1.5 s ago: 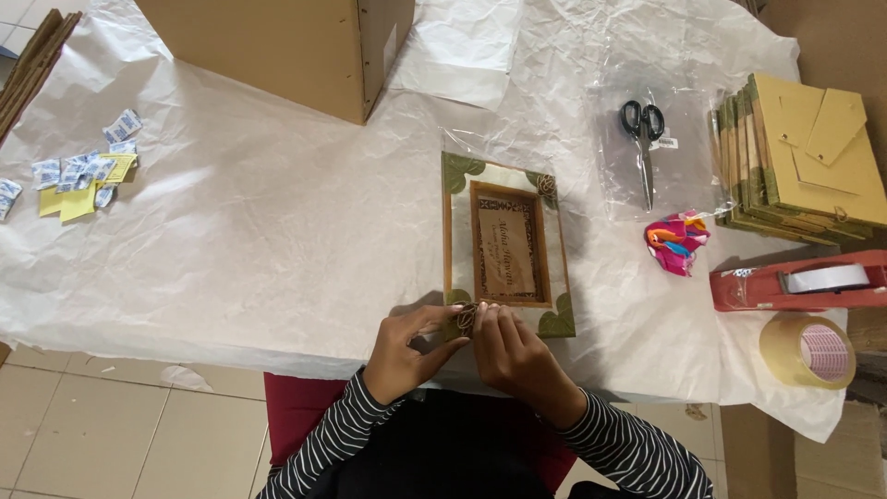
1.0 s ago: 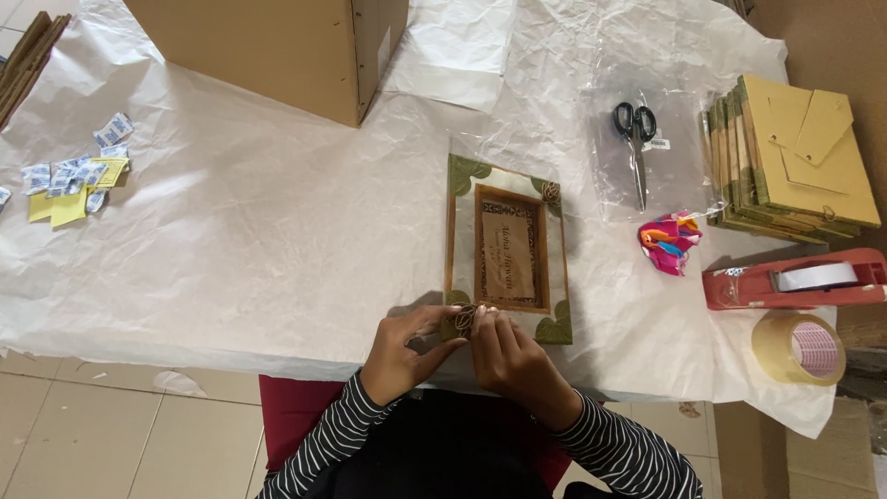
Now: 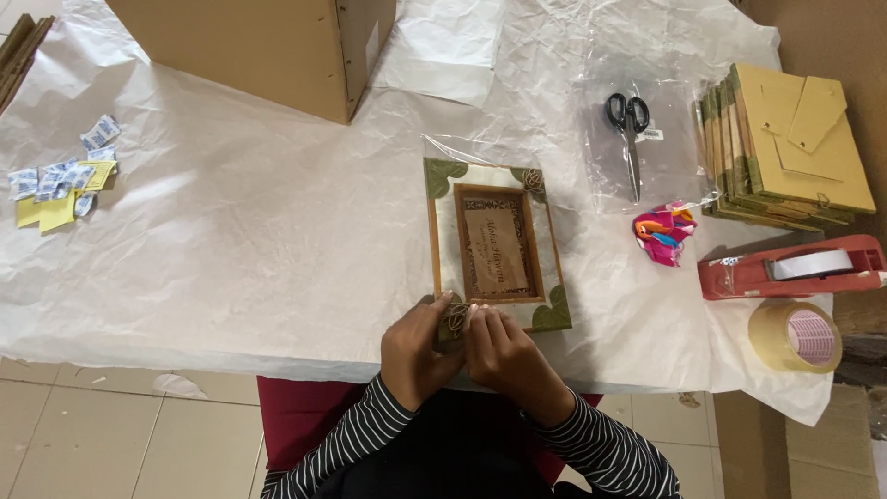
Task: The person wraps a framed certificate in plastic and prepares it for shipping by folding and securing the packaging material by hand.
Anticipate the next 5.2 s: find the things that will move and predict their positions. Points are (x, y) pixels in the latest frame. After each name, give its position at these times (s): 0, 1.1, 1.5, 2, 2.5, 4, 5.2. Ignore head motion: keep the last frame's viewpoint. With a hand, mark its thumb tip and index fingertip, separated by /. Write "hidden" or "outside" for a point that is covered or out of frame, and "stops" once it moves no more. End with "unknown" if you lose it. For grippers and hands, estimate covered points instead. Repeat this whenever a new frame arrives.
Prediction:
left hand: (465, 329)/(452, 293) (484, 334)/(451, 295) (484, 331)/(450, 294) (487, 334)/(452, 299) (486, 331)/(451, 297) (483, 318)/(446, 260) (459, 314)/(441, 285)
right hand: (473, 316)/(471, 304) (513, 311)/(513, 314) (543, 308)/(539, 304) (548, 315)/(549, 304) (561, 314)/(558, 304) (483, 315)/(484, 314) (469, 328)/(476, 307)

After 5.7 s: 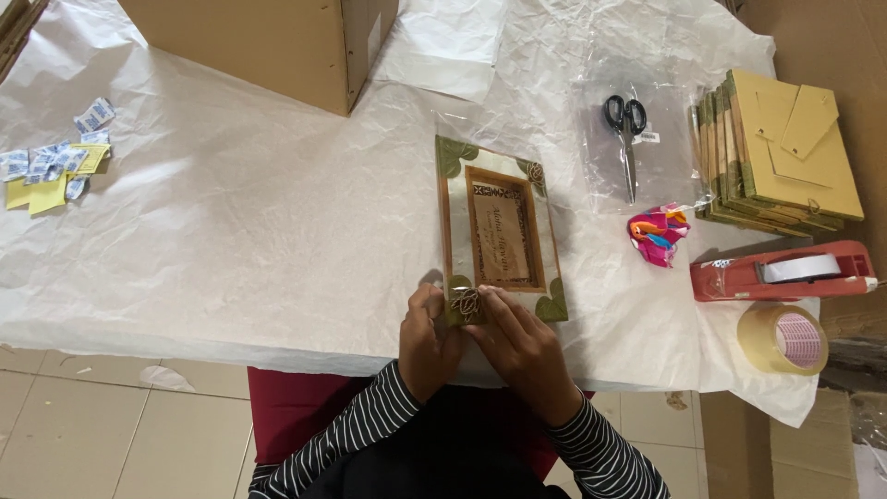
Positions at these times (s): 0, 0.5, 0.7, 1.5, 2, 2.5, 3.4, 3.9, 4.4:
picture frame with green corners in clear plastic sleeve: (500, 231) (500, 230) (500, 229) (495, 220) (492, 220) (492, 220) (494, 221) (488, 214) (467, 213)
left hand: (461, 315)/(442, 290) (458, 313)/(442, 288) (457, 312)/(440, 288) (463, 289)/(477, 283) (457, 290)/(471, 285) (449, 291)/(471, 289) (452, 285)/(473, 282) (446, 283)/(464, 279) (442, 283)/(460, 272)
right hand: (463, 325)/(473, 301) (465, 324)/(470, 312) (462, 322)/(478, 295) (470, 309)/(475, 281) (468, 310)/(474, 283) (467, 308)/(472, 284) (475, 309)/(477, 290) (476, 304)/(473, 281) (473, 298)/(469, 283)

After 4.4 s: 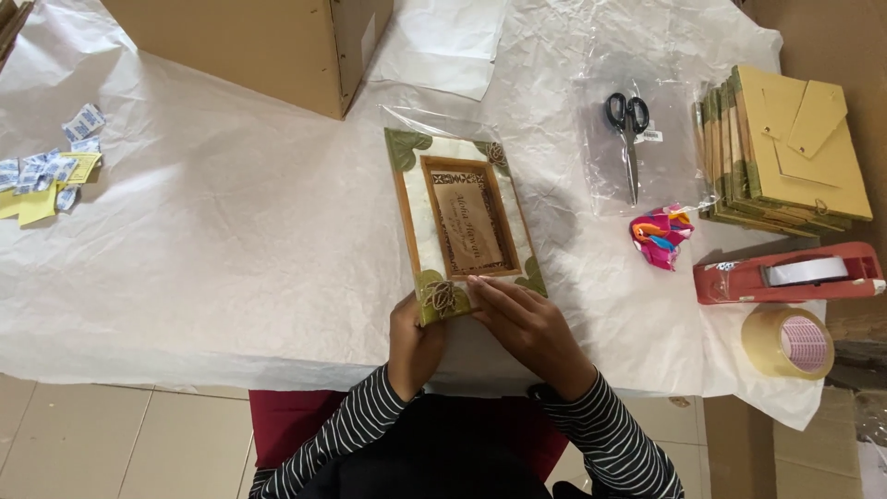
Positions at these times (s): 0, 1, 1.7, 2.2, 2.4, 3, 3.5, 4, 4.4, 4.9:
left hand: (441, 294)/(459, 281) (447, 302)/(459, 294) (423, 305)/(442, 284) (420, 303)/(439, 292) (420, 302)/(440, 290) (420, 299)/(439, 282) (422, 300)/(433, 280) (426, 303)/(443, 286) (423, 307)/(440, 283) (421, 310)/(440, 283)
right hand: (472, 310)/(468, 295) (467, 314)/(458, 297) (447, 318)/(442, 293) (442, 315)/(439, 294) (443, 314)/(440, 295) (443, 312)/(439, 285) (440, 310)/(437, 284) (429, 320)/(442, 287) stops

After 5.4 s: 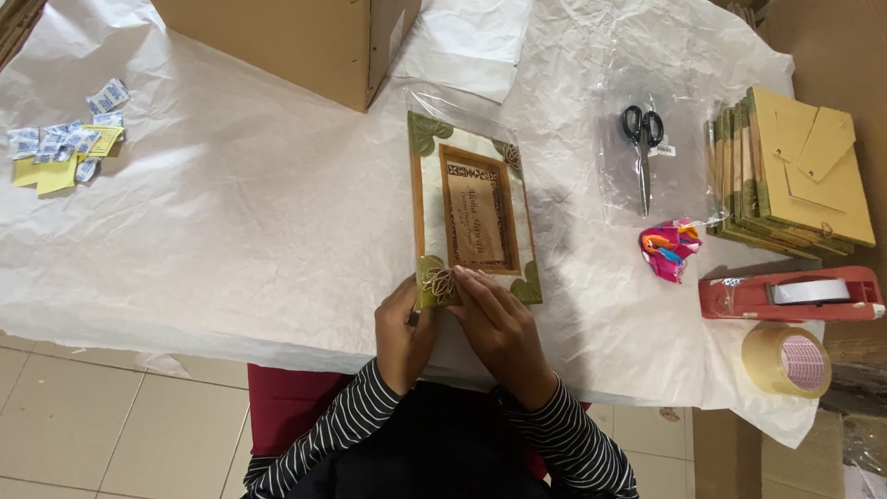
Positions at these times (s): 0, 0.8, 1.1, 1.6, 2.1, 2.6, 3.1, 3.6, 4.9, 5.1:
picture frame with green corners in clear plastic sleeve: (474, 212) (470, 207) (466, 215) (465, 222) (460, 217) (459, 221) (483, 242) (491, 243) (474, 235) (470, 233)
left hand: (430, 288)/(447, 278) (423, 282)/(435, 275) (455, 285)/(463, 276) (470, 274)/(468, 297) (457, 283)/(451, 315) (457, 279)/(457, 302) (478, 314)/(490, 313) (499, 310)/(495, 339) (469, 311)/(480, 326) (467, 312)/(480, 313)
right hand: (444, 303)/(451, 277) (476, 300)/(477, 283) (468, 305)/(468, 287) (469, 305)/(472, 282) (459, 302)/(461, 283) (476, 302)/(484, 288) (485, 332)/(497, 312) (500, 338)/(496, 310) (509, 338)/(505, 307) (513, 335)/(505, 309)

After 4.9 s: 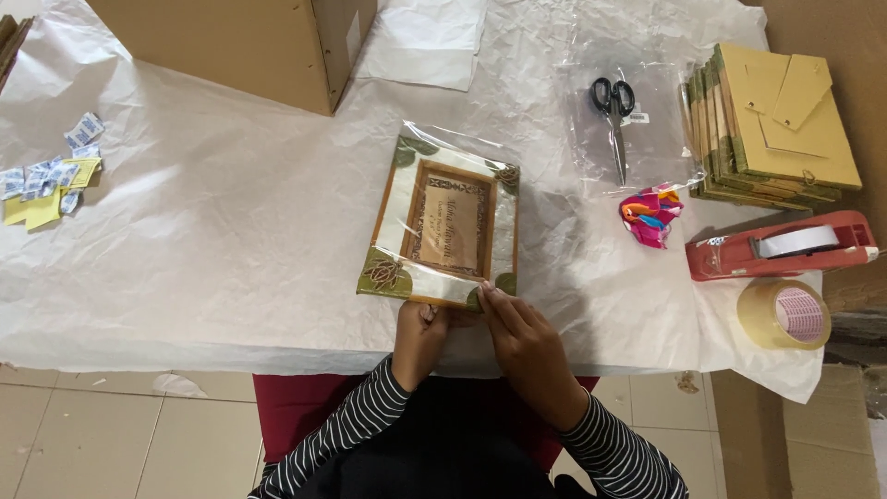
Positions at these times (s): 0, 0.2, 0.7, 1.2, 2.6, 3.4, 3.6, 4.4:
picture frame with green corners in clear plastic sleeve: (445, 222) (440, 220) (441, 223) (442, 224) (467, 243) (475, 240) stops
left hand: (450, 297)/(462, 311) (447, 298)/(461, 298) (452, 292)/(457, 322) (451, 297)/(447, 336) (475, 339)/(413, 285) (478, 334)/(419, 283) (474, 335)/(420, 284) (474, 330)/(430, 281)
right hand: (489, 318)/(479, 288) (492, 315)/(480, 290) (475, 291)/(467, 273) (449, 291)/(448, 284) (471, 316)/(480, 323) (479, 325)/(487, 322) (481, 323)/(489, 323) (467, 321)/(477, 319)

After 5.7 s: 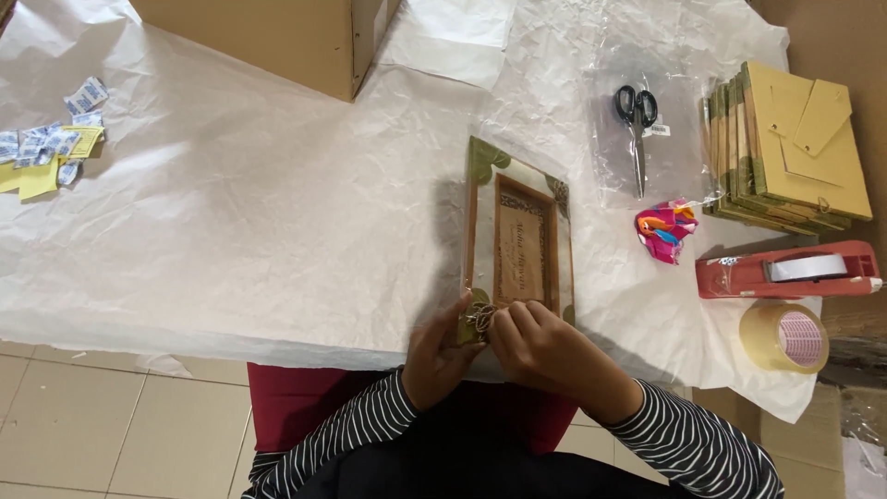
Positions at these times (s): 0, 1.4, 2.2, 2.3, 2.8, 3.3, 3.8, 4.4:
picture frame with green corners in clear plastic sleeve: (520, 245) (517, 240) (510, 231) (509, 230) (529, 224) (540, 230) (540, 238) (524, 238)
left hand: (487, 346)/(467, 294) (485, 348)/(469, 331) (488, 342)/(472, 325) (487, 342)/(469, 326) (508, 334)/(501, 307) (519, 330)/(517, 320) (521, 339)/(518, 333) (500, 345)/(494, 335)
right hand: (494, 329)/(508, 332) (493, 330)/(480, 312) (479, 314)/(483, 311) (491, 324)/(481, 308) (512, 327)/(532, 319) (530, 329)/(553, 341) (530, 356)/(552, 355) (511, 371)/(524, 350)

